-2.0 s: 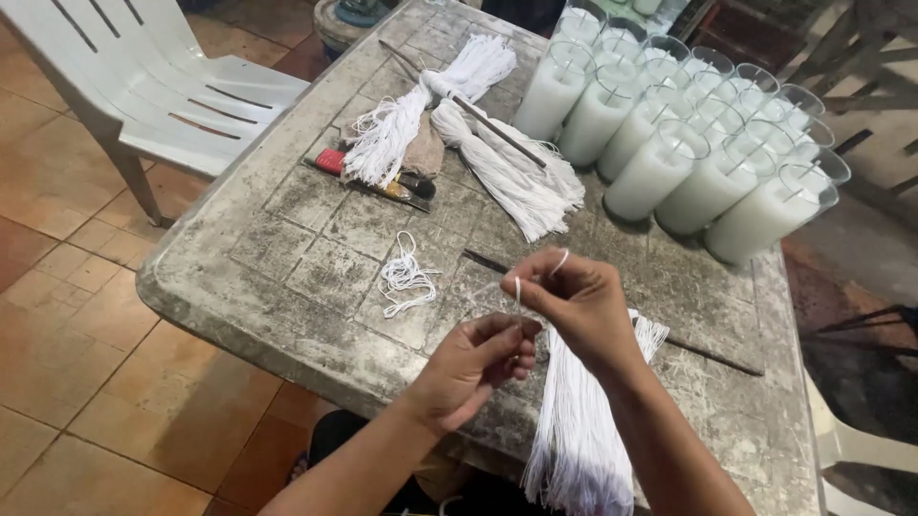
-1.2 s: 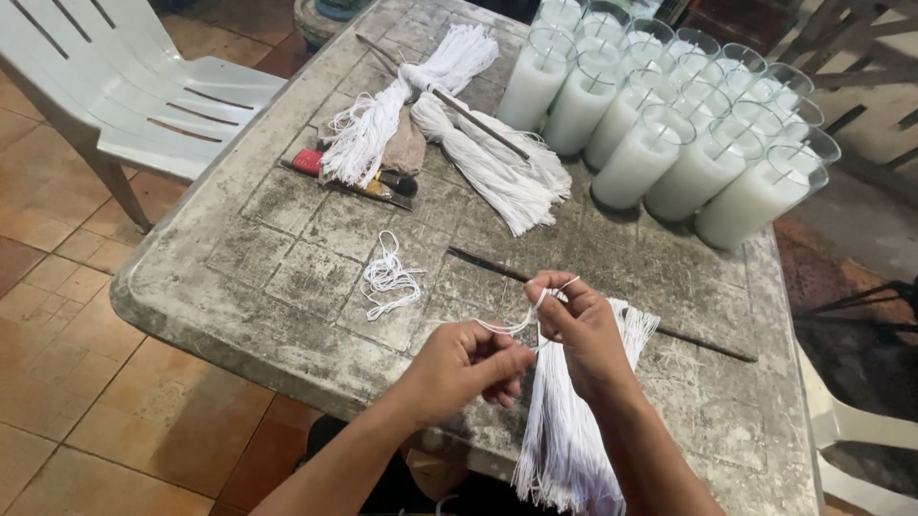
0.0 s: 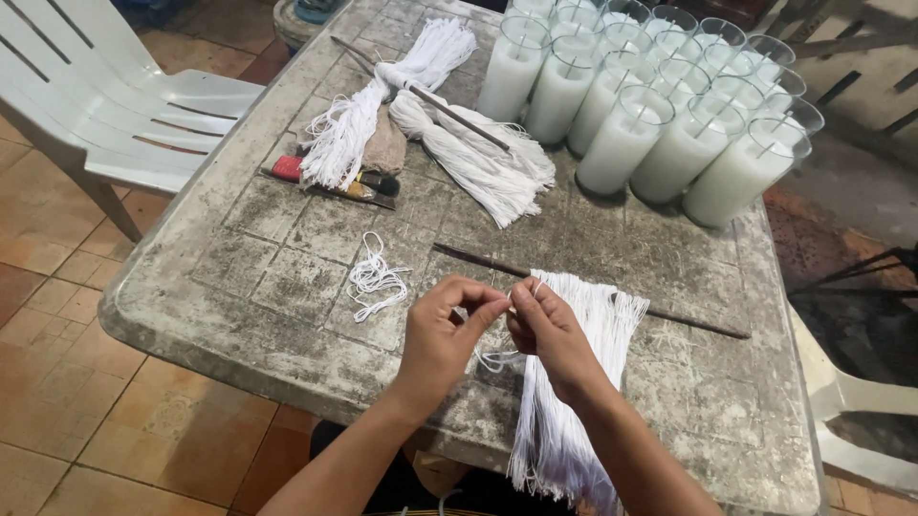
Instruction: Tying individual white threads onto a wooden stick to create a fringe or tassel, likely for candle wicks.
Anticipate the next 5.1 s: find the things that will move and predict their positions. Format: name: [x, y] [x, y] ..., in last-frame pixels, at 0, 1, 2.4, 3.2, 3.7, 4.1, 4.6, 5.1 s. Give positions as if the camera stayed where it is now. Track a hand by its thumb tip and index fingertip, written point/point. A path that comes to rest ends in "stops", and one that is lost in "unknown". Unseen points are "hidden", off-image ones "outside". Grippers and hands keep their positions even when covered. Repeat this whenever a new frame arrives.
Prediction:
looped white thread strands: [511, 311] [510, 325] [625, 303] [485, 279] [527, 323] [518, 303] [510, 283] [515, 292]
tangle of loose white threads: [376, 278] [376, 278] [362, 258] [415, 279] [380, 280] [346, 271] [331, 290] [331, 290]
left hand: [507, 301]/[503, 303] [479, 311]/[473, 313] [400, 278]/[400, 278] [406, 278]/[405, 271] [373, 278]/[377, 275] [322, 260]/[326, 259] [451, 289]/[475, 286] [454, 288]/[461, 312]
right hand: [518, 287]/[502, 307] [513, 301]/[509, 311] [789, 250]/[774, 293] [441, 298]/[446, 285] [553, 271]/[558, 271] unknown

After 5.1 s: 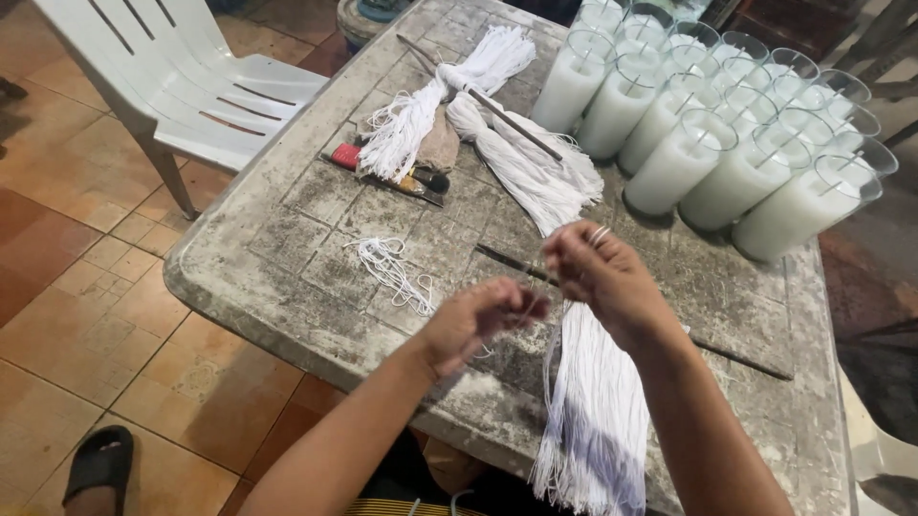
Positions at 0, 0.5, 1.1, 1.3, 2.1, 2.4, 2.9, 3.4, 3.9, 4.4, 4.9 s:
looped white thread strands: [567, 294] [700, 245] [586, 254] [632, 245] [509, 330] [503, 324] [530, 298] [532, 301] [554, 308] [562, 297] [513, 325]
tangle of loose white threads: [392, 269] [377, 254] stops
left hand: [505, 283]/[510, 307] [419, 256]/[425, 270] [543, 279]/[566, 296] [493, 286]/[502, 310] [449, 334]/[447, 327] [448, 360]/[441, 351] [490, 333]/[495, 325] [488, 315]/[491, 300] [505, 313]/[520, 308] [486, 306]/[482, 300] [507, 345]/[521, 353]
right hand: [568, 240]/[551, 250] [670, 231]/[654, 240] [569, 249]/[567, 225] [630, 244]/[631, 229] [491, 373]/[498, 352] [483, 349]/[494, 343] [500, 310]/[502, 300] [492, 321]/[499, 302] [560, 262]/[563, 259] [525, 316]/[528, 288] [502, 326]/[498, 315]

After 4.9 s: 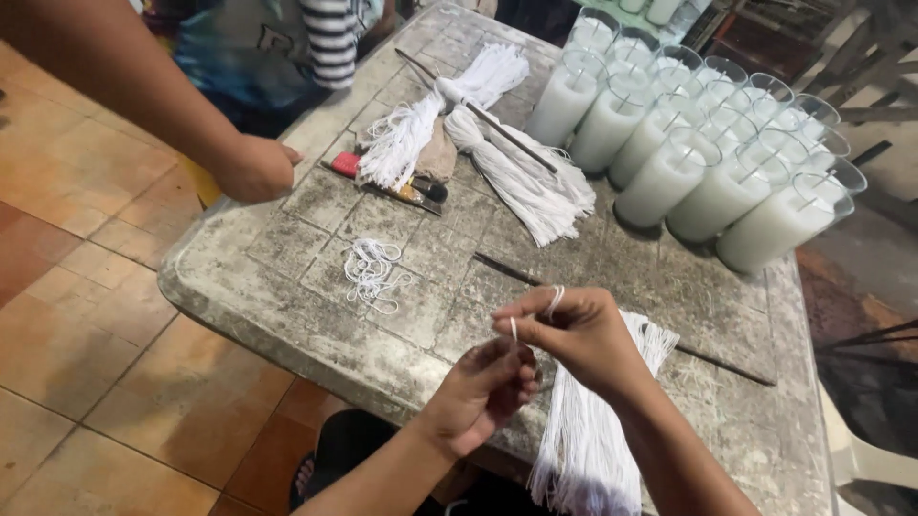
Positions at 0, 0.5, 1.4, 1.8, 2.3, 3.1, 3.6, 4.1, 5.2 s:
looped white thread strands: [516, 327] [519, 331] [568, 299] [556, 303] [553, 333] [554, 315] [548, 314] [549, 314] [632, 312]
left hand: [511, 346]/[524, 354] [542, 308]/[542, 297] [566, 288]/[572, 289] [542, 280]/[545, 287] [549, 288]/[545, 300] [546, 307]/[542, 309] [540, 307]/[534, 305] [549, 308]/[548, 313] [417, 274]/[421, 282]
right hand: [507, 328]/[503, 316] [531, 322]/[535, 309] [567, 295]/[561, 301] [568, 290]/[557, 304] [585, 285]/[545, 292] [553, 299]/[552, 289] [546, 307]/[549, 308] [562, 296]/[554, 302] [767, 283]/[753, 299]

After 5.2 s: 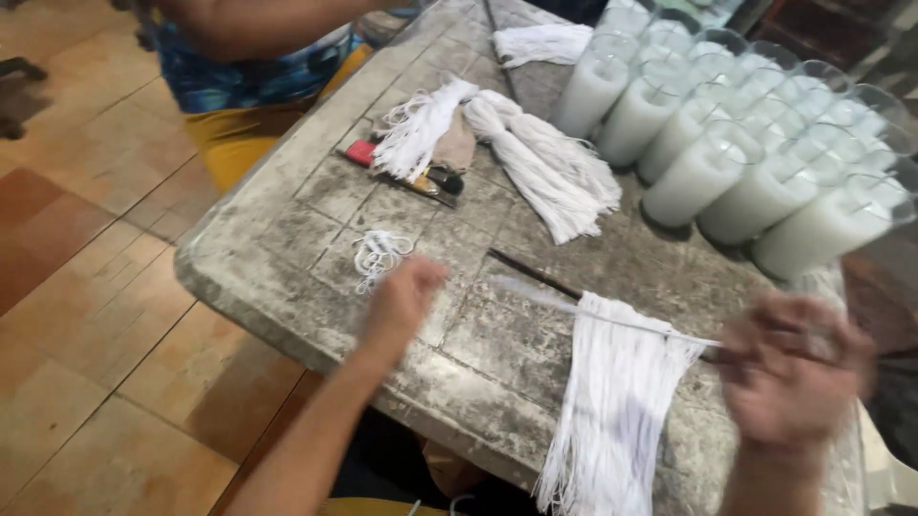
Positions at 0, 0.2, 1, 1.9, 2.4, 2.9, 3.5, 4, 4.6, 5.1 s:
looped white thread strands: [660, 333] [684, 350] [545, 273] [641, 315] [753, 341] [703, 287] [596, 221] [641, 251] [596, 216] [565, 322]
tangle of loose white threads: [380, 257] [383, 262] [477, 248] [477, 246] [386, 243] [383, 252] [455, 264] [431, 267] stops
left hand: [432, 276]/[436, 285] [392, 258]/[380, 248] [451, 217]/[462, 223] [431, 217]/[433, 217] [361, 219]/[364, 227] [345, 246]/[355, 251] [450, 225]/[457, 223] [493, 328]/[522, 305] [457, 242]/[486, 213] [502, 246]/[516, 260]
right hand: [818, 312]/[801, 328] [785, 319]/[776, 355] [491, 282]/[499, 252] [591, 313]/[599, 316] outside/[915, 341] [778, 236]/[778, 223] [666, 109]/[684, 138] [631, 178]/[615, 195] [534, 272]/[534, 256] [567, 229]/[556, 236]

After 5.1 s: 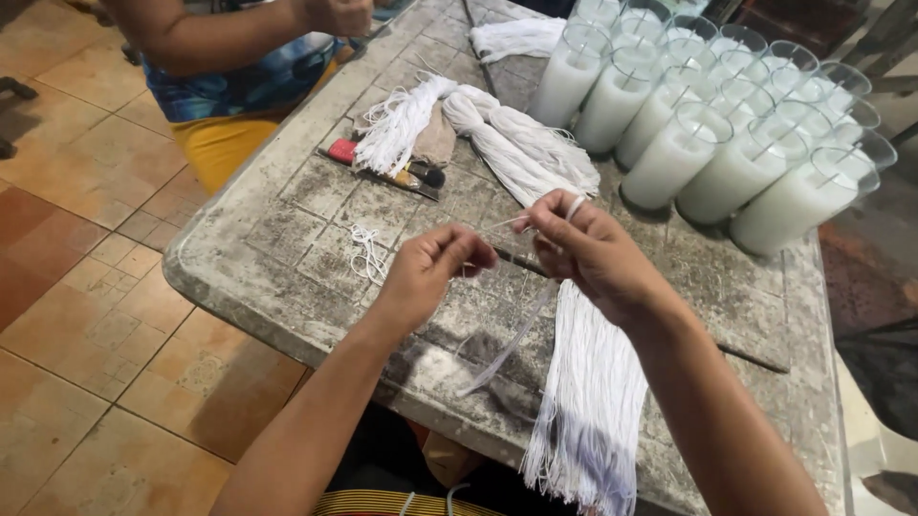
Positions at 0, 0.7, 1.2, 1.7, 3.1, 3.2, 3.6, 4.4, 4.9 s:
looped white thread strands: [534, 308] [553, 314] [592, 279] [543, 308] [552, 330] [554, 330] [571, 310] [613, 268] [519, 291]
left hand: [471, 238]/[487, 251] [506, 227]/[508, 260] [484, 287]/[484, 307] [505, 308]/[503, 328] [501, 332]/[491, 332] [506, 337]/[495, 336] [521, 328]/[509, 329] [436, 268]/[433, 268] [489, 305]/[494, 304]
right hand: [530, 217]/[521, 226] [525, 238]/[523, 245] [647, 259]/[659, 266] [519, 317]/[530, 303] [550, 316]/[555, 336] [548, 322]/[555, 337] [527, 336]/[561, 309] [626, 264]/[638, 266] [505, 296]/[505, 282]

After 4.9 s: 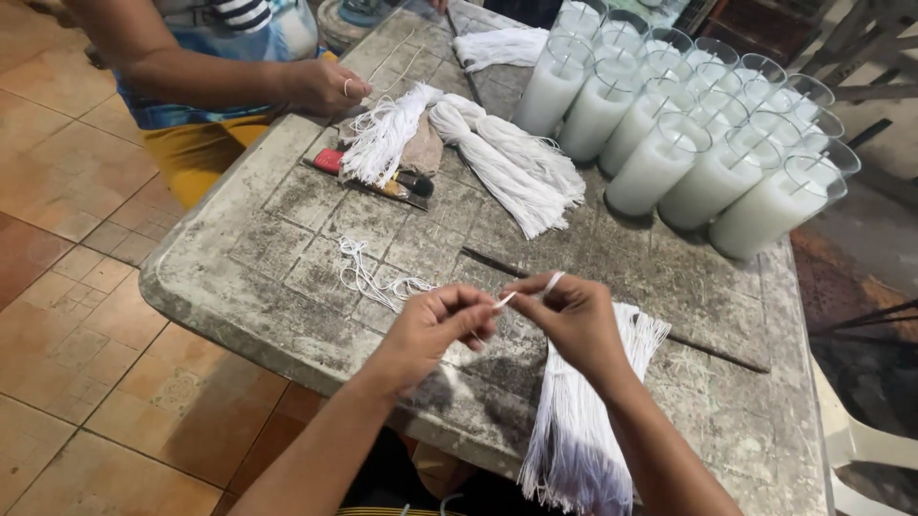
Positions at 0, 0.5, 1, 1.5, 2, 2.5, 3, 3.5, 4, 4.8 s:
looped white thread strands: [516, 297] [536, 312] [540, 319] [535, 339] [538, 344] [530, 338] [535, 338] [531, 322] [541, 325] [502, 308]
left hand: [487, 312]/[491, 310] [528, 307]/[535, 305] [534, 331]/[527, 335] [537, 307]/[525, 307] [539, 319]/[543, 301] [515, 305]/[513, 307] [520, 316]/[517, 320] [524, 287]/[518, 278] [534, 358]/[529, 380] [453, 276]/[450, 277]
right hand: [503, 302]/[502, 289] [548, 321]/[547, 314] [544, 312]/[548, 308] [527, 322]/[533, 318] [550, 309]/[545, 320] [541, 307]/[532, 322] [535, 313]/[520, 311] [539, 316]/[536, 328] [585, 274]/[550, 267] [455, 298]/[462, 278]

